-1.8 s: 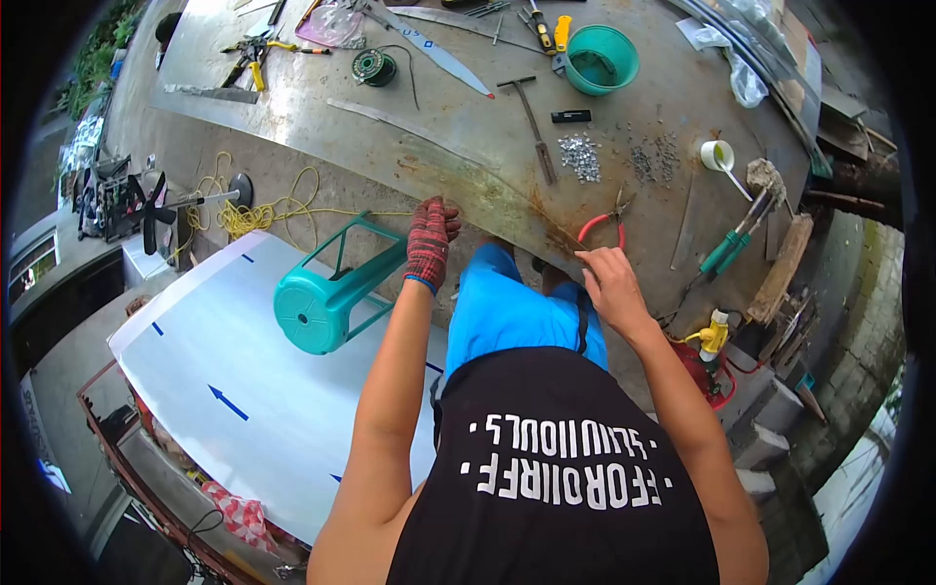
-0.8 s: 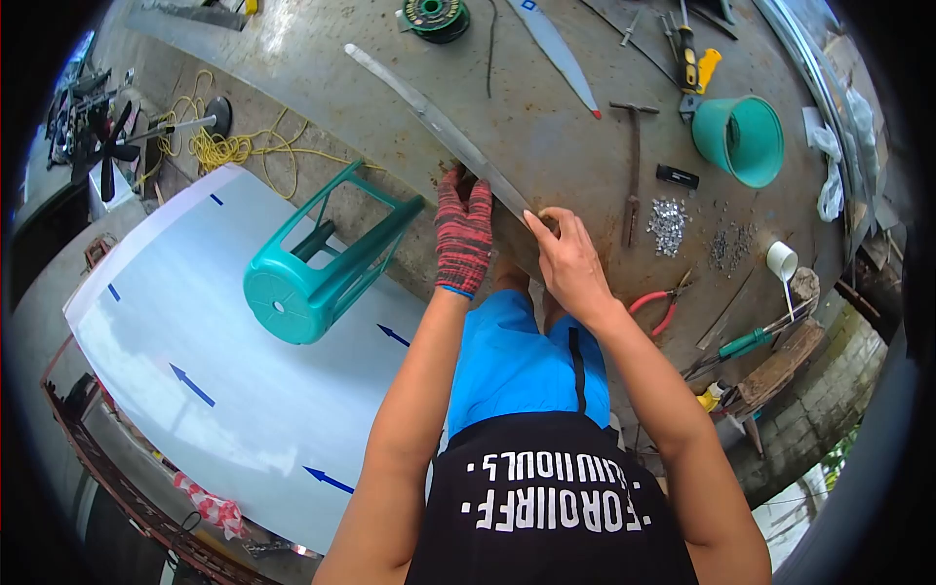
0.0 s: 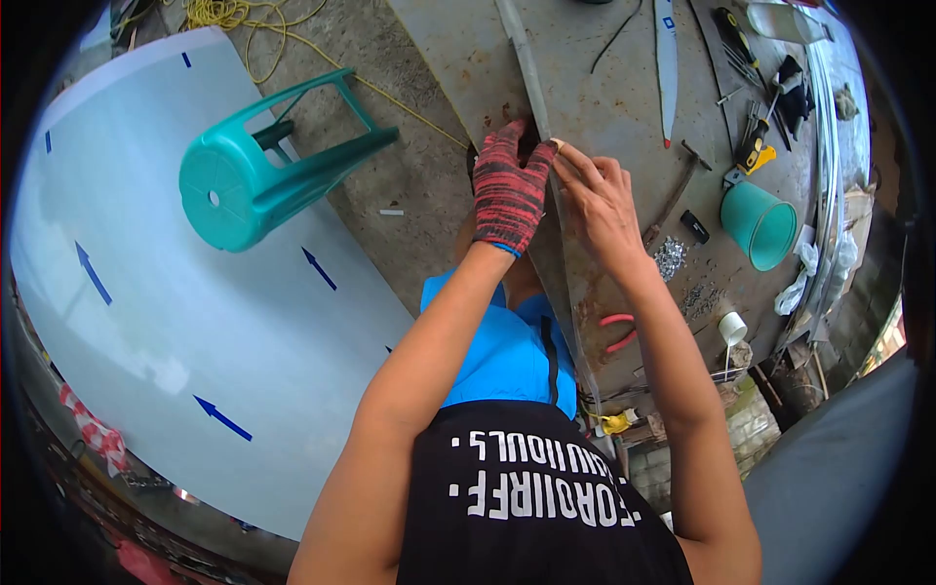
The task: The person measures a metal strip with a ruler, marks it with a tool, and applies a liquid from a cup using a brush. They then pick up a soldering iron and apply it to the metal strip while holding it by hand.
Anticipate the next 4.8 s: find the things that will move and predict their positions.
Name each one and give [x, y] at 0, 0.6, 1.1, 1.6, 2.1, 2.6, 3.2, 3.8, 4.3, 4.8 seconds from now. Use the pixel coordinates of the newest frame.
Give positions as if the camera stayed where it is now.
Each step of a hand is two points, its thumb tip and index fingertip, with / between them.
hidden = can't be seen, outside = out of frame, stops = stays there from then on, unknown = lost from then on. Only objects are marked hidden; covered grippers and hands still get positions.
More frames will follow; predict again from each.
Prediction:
long metal strip: [557, 197] [560, 223] [558, 224] [558, 221] [558, 222] [563, 222] [564, 235] stops
right hand: [575, 196]/[556, 156] [571, 197]/[551, 160] [571, 198]/[550, 158] [573, 197]/[550, 157] [575, 196]/[552, 153] [621, 231]/[624, 191] [661, 294]/[668, 285] [696, 324]/[698, 319] [688, 321]/[693, 318] [689, 319]/[695, 319]

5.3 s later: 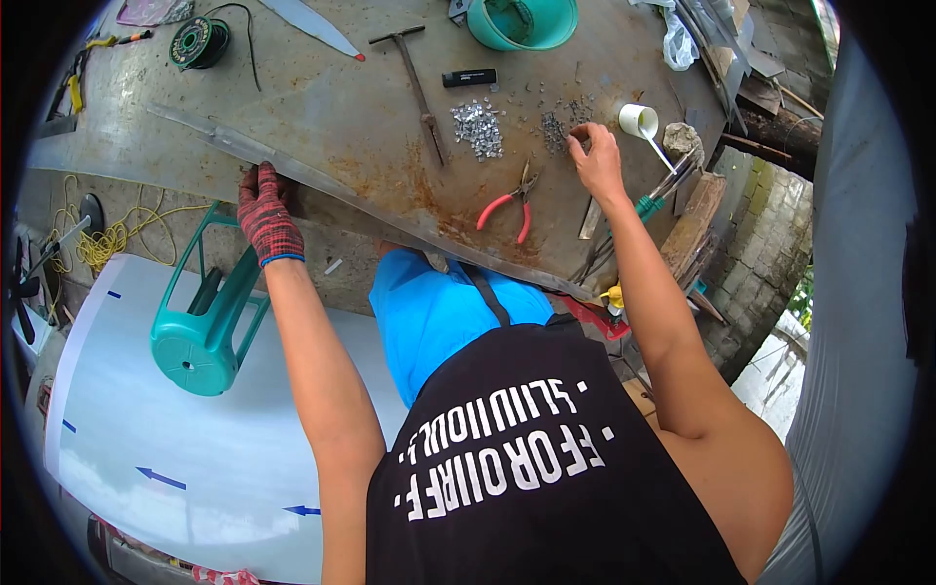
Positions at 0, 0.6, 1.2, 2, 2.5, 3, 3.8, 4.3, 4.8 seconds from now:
long metal strip: [358, 202] [358, 202] [350, 198] [330, 192] [329, 192] [326, 190] [329, 191] [340, 206] [361, 205]
right hand: [571, 140]/[576, 133] [562, 143]/[565, 133] [563, 129]/[570, 126] [245, 146]/[247, 134] [258, 140]/[241, 144] [271, 139]/[244, 144] [284, 141]/[254, 144] [353, 144]/[321, 133] [646, 161]/[641, 164]

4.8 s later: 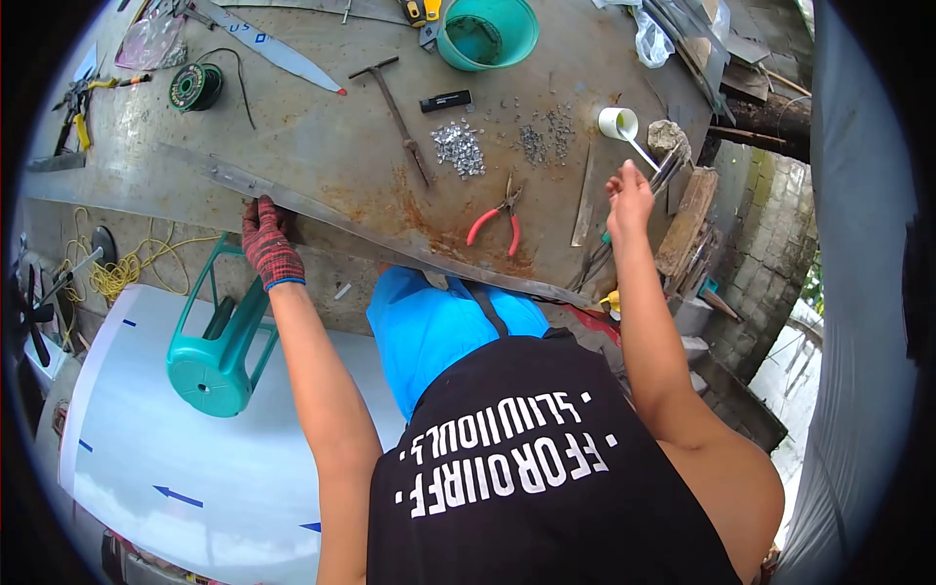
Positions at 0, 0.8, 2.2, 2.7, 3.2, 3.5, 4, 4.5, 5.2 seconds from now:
long metal strip: [355, 230] [354, 229] [320, 219] [322, 219] [321, 218] [321, 218] [323, 218] [329, 219] [363, 236]
thin flat applicator brush: [641, 151] [661, 140] [238, 170] [246, 161] [239, 166] [236, 167] [241, 169] [279, 139] [647, 145]
right hand: [627, 162]/[623, 166] [673, 145]/[670, 140] [240, 161]/[243, 152] [247, 151]/[250, 143] [240, 156]/[243, 149] [236, 159]/[239, 150] [242, 158]/[245, 151] [289, 127]/[289, 120] [650, 146]/[648, 141]

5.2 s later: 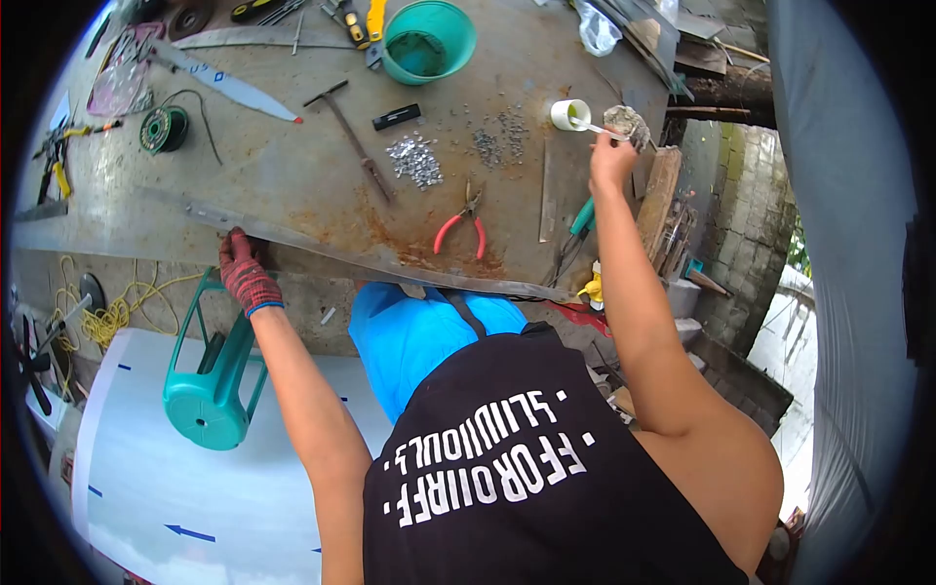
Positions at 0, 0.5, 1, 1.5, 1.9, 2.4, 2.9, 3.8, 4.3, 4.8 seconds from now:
long metal strip: [333, 256] [337, 256] [331, 253] [311, 252] [328, 251] [340, 257] [339, 256] [336, 255] [319, 253] [286, 241]
thin flat applicator brush: [601, 132] [585, 143] stops
large green-handled soldering iron: [609, 184] [609, 184] [610, 184] [611, 189] [583, 200] [632, 243] [653, 253] [630, 327] [555, 262] [297, 206]
right hand: [604, 132]/[602, 128] [588, 203]/[603, 203] [585, 200]/[598, 207] [593, 213]/[599, 214] [581, 236]/[590, 227] [627, 269]/[633, 263] [648, 278]/[653, 273] [642, 345]/[644, 350] [574, 303]/[571, 302] [345, 231]/[341, 209]

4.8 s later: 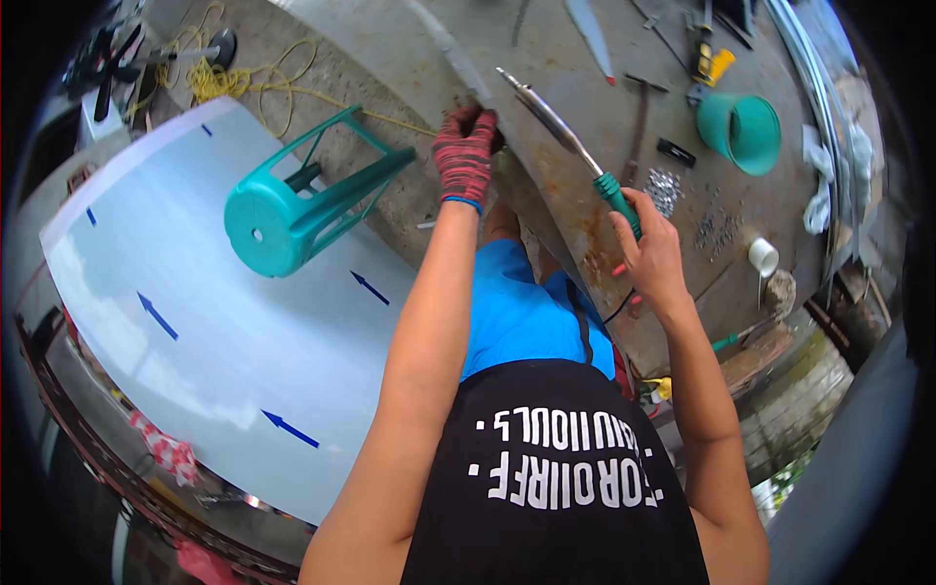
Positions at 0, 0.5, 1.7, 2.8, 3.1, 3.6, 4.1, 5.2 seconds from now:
large green-handled soldering iron: [582, 155] [573, 144] [562, 152] stops
right hand: [615, 219]/[622, 198] [609, 199]/[613, 177] [601, 201]/[605, 175] [600, 203]/[601, 170] [598, 202]/[601, 170] [602, 200]/[604, 172] [601, 200]/[601, 173] [595, 204]/[598, 178]

